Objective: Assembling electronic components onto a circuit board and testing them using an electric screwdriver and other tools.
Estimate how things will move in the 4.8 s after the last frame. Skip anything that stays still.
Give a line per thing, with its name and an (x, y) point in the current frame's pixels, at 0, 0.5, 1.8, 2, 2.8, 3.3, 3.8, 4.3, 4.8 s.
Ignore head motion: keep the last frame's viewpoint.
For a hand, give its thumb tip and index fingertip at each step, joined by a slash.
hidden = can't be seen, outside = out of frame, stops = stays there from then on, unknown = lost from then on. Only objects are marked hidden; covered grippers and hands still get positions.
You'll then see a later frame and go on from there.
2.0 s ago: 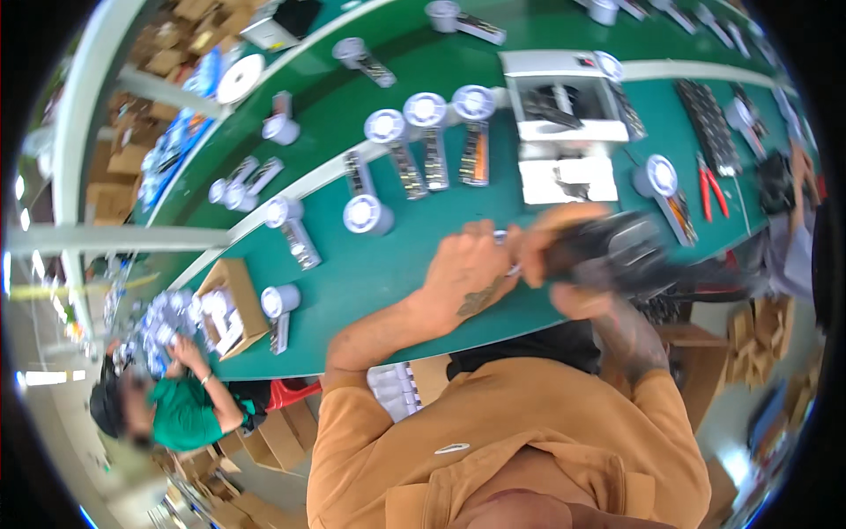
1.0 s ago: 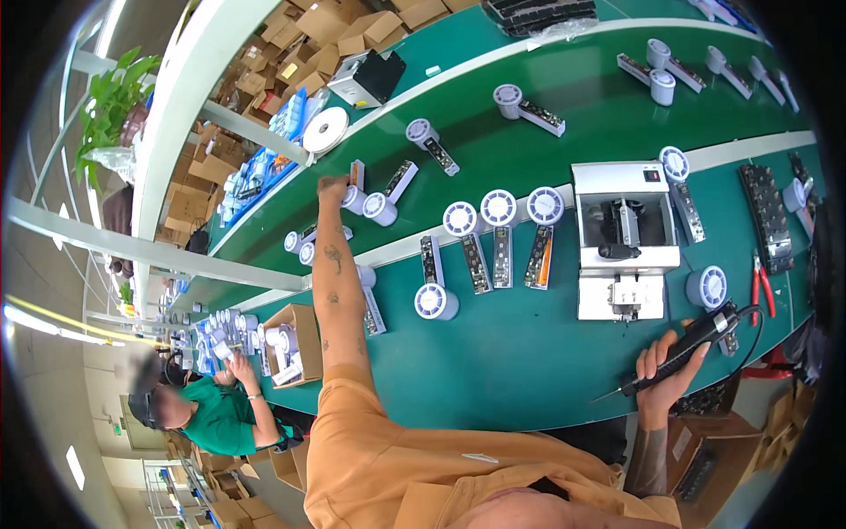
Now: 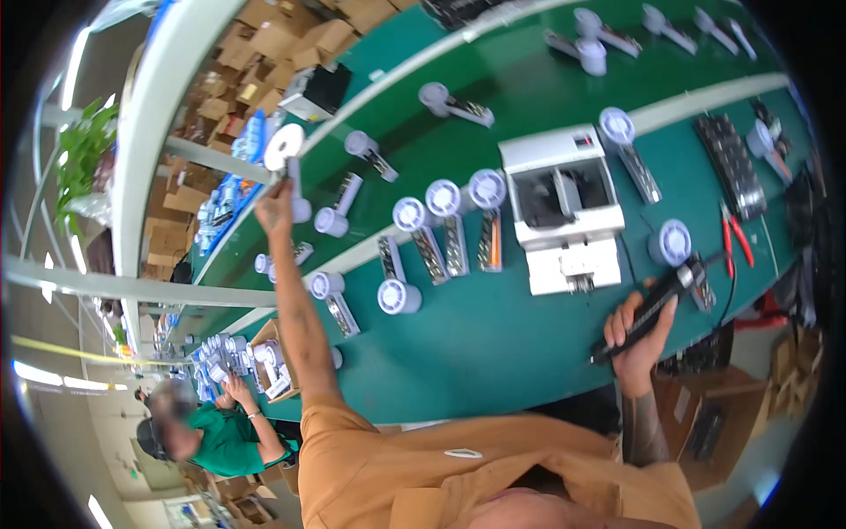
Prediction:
black electric screwdriver: (650, 309) (650, 303) (526, 382) (527, 381) (582, 339) (556, 373) (653, 344) (661, 228) (672, 279)
lavender handheld fan with exposed circuit board: (296, 193) (517, 351) hidden hidden (516, 371) (505, 370) (512, 372) (541, 340) (541, 338)
left hand: (280, 190)/(275, 186) (511, 364)/(513, 338) (501, 382)/(512, 358) (502, 383)/(508, 362) (511, 378)/(508, 355) (498, 382)/(506, 368) (494, 380)/(521, 369) (523, 352)/(556, 335) (523, 352)/(556, 333)
right hand: (676, 297)/(645, 276) (679, 290)/(644, 273) (555, 384)/(548, 356) (556, 383)/(549, 356) (548, 379)/(564, 350) (544, 388)/(563, 357) (633, 370)/(629, 339) (618, 263)/(618, 227) (656, 312)/(640, 225)

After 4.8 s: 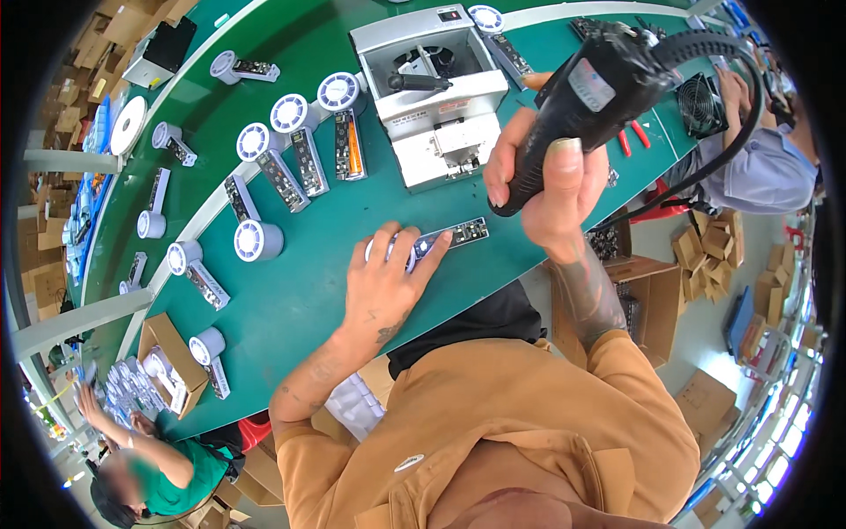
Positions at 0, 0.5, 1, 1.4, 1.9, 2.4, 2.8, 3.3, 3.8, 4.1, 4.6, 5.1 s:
black electric screwdriver: (579, 116) (564, 123) (576, 140) (616, 179) (545, 105) (561, 159) (650, 138) (525, 109) (476, 128) (520, 165) (533, 70) (479, 139)
left hand: (414, 267)/(446, 236) (414, 268)/(447, 238) (415, 268)/(446, 237) (415, 270)/(445, 239) (407, 265)/(433, 233) (407, 266)/(434, 233) (429, 256)/(441, 215) (406, 279)/(387, 219) (404, 279)/(387, 220) (403, 277)/(396, 219) stops
right hand: (573, 144)/(524, 77) (559, 149)/(519, 85) (565, 183)/(521, 107) (612, 236)/(531, 138) (542, 123)/(491, 72) (543, 213)/(502, 133) (650, 177)/(538, 124) (517, 158)/(455, 73) (457, 180)/(417, 123) (513, 227)/(438, 153) (513, 108)/(476, 52) (473, 193)/(426, 122)

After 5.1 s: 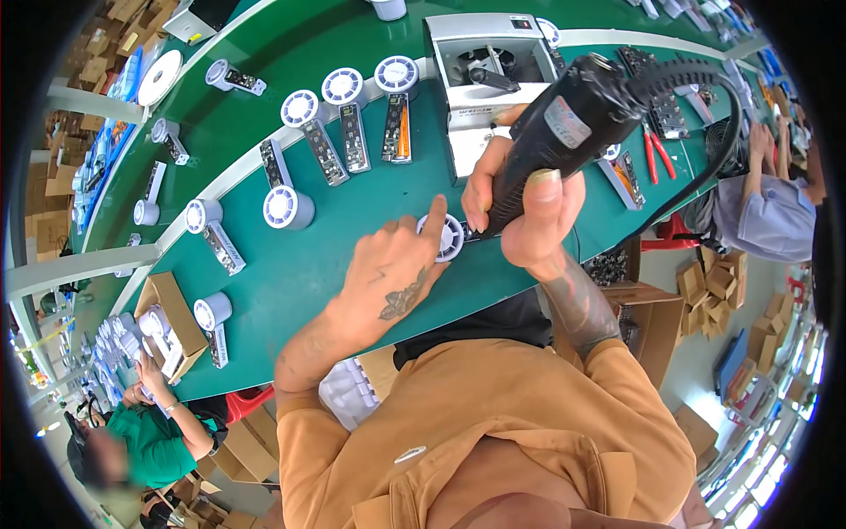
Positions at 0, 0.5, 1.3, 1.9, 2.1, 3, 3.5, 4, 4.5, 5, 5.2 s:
black electric screwdriver: (555, 139) (571, 165) (594, 216) (580, 215) (580, 214) (581, 210) (636, 199) (619, 83) (590, 128) (588, 175) (639, 181)
lavender handheld fan with exposed circuit board: (464, 235) (463, 235) (180, 140) (169, 168) stops
lavender handheld fan with exposed circuit board: (169, 140) (169, 140) (169, 140) (169, 140) (163, 152) (372, 263) (390, 275) (450, 238) stops
left hand: (435, 265)/(436, 203) (436, 267)/(437, 207) (198, 158)/(175, 167) (143, 162)/(140, 176) (171, 154)/(171, 167) (397, 283)/(369, 278) (385, 287)/(401, 271) (440, 254)/(456, 238) (451, 249)/(451, 232) stops
right hand: (555, 183)/(500, 115) (562, 220)/(514, 129) (626, 204)/(590, 178) (606, 197)/(575, 176) unknown

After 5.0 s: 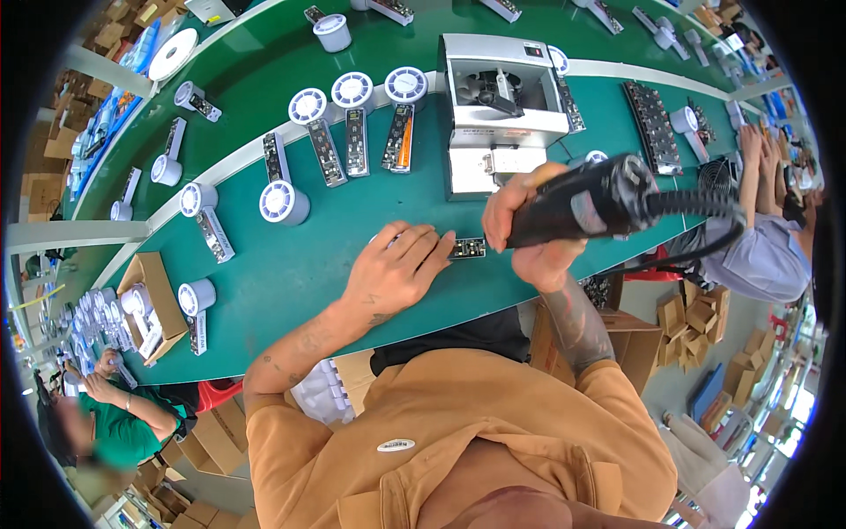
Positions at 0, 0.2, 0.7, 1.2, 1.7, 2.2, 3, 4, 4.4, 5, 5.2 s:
black electric screwdriver: (579, 205) (627, 216) (611, 155) (582, 166) (605, 193) (580, 215) (604, 161) (520, 170) (508, 174) (605, 118) (595, 175)
left hand: (439, 261)/(445, 242) (440, 262)/(444, 244) (406, 262)/(408, 258) (405, 266)/(408, 261) (406, 268)/(409, 264) (417, 264)/(416, 267) (418, 284)/(413, 224) (417, 280)/(401, 241) (423, 284)/(408, 252) (417, 282)/(410, 232) (421, 281)/(418, 228)
right hand: (572, 248)/(525, 166) (656, 286)/(588, 177) (644, 193)/(564, 104) (599, 208)/(536, 133) (647, 234)/(566, 128) (599, 263)/(537, 170) (646, 199)/(558, 97) (524, 231)/(459, 142) (489, 245)/(447, 152) (609, 159)/(575, 76) (624, 220)/(558, 112)

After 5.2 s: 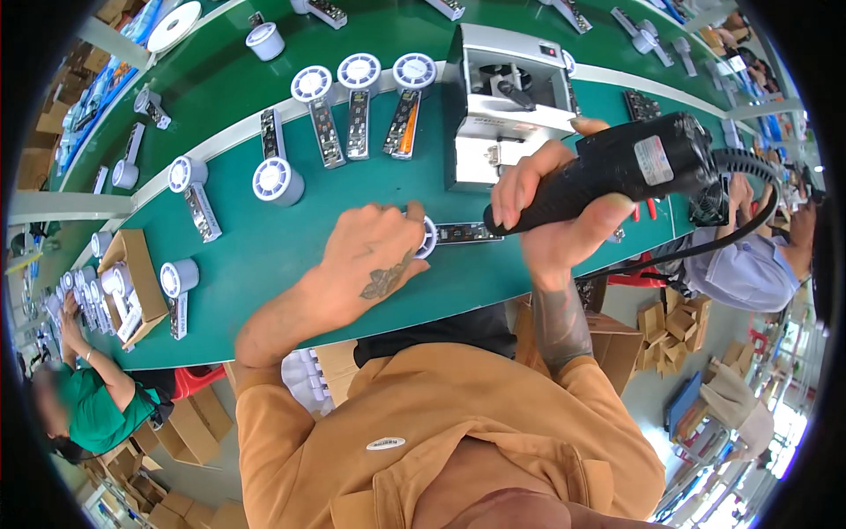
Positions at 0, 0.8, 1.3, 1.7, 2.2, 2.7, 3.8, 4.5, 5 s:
black electric screwdriver: (608, 172) (564, 183) (530, 270) (603, 242) (562, 238) (562, 235) (559, 232) (560, 234) (645, 252)
lavender handheld fan with exposed circuit board: (447, 234) (441, 238) (428, 240) (212, 95) (160, 122) stops
lavender handheld fan with exposed circuit board: (151, 107) (151, 107) (151, 107) (151, 107) (151, 107) (128, 117) (361, 260) (417, 242) (419, 246)
left hand: (416, 270)/(416, 215) (413, 273)/(411, 220) (415, 253)/(406, 231) (220, 136)/(190, 135) (140, 119)/(138, 141) (139, 127)/(146, 128) (360, 300)/(382, 281) (436, 264)/(437, 242) (432, 257)/(446, 234)
right hand: (638, 216)/(573, 109) (576, 226)/(514, 132) (503, 302)/(451, 219) (656, 254)/(613, 193) (593, 229)/(563, 203) (591, 233)/(562, 206) (597, 222)/(559, 196) (598, 224)/(561, 199) (682, 284)/(659, 197)

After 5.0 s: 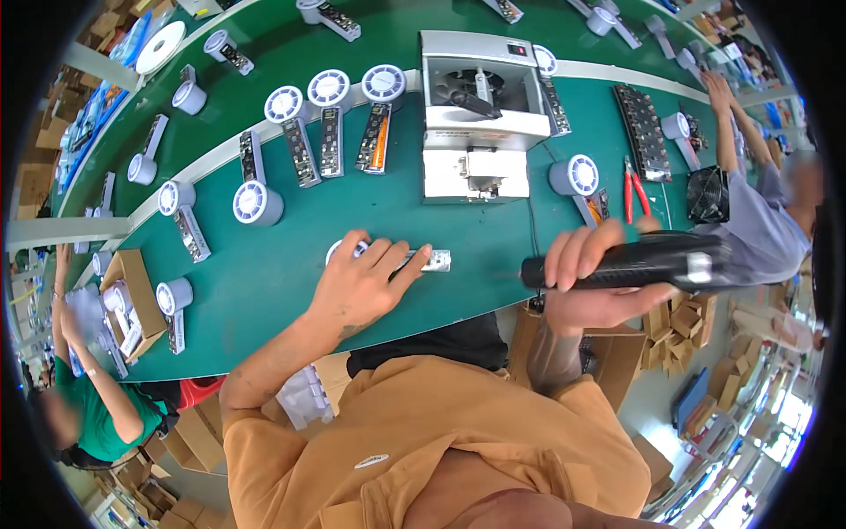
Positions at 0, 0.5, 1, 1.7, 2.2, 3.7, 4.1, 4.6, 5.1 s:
black electric screwdriver: (628, 264) (577, 125) (623, 151) (668, 189) (575, 129) (631, 157) stops
lavender handheld fan with exposed circuit board: (399, 259) (420, 242) (421, 244) (420, 247) (433, 245) (437, 243) (439, 243) (437, 243) hidden
red-handled cutting pliers: (633, 190) (633, 190) hidden hidden hidden (490, 229) stops
left hand: (411, 271)/(423, 248) (422, 258)/(440, 232) stops
right hand: (672, 297)/(645, 201) (591, 166)/(545, 82) (610, 195)/(562, 71) (710, 202)/(659, 131) (597, 132)/(601, 124) (497, 255)/(512, 253) stops

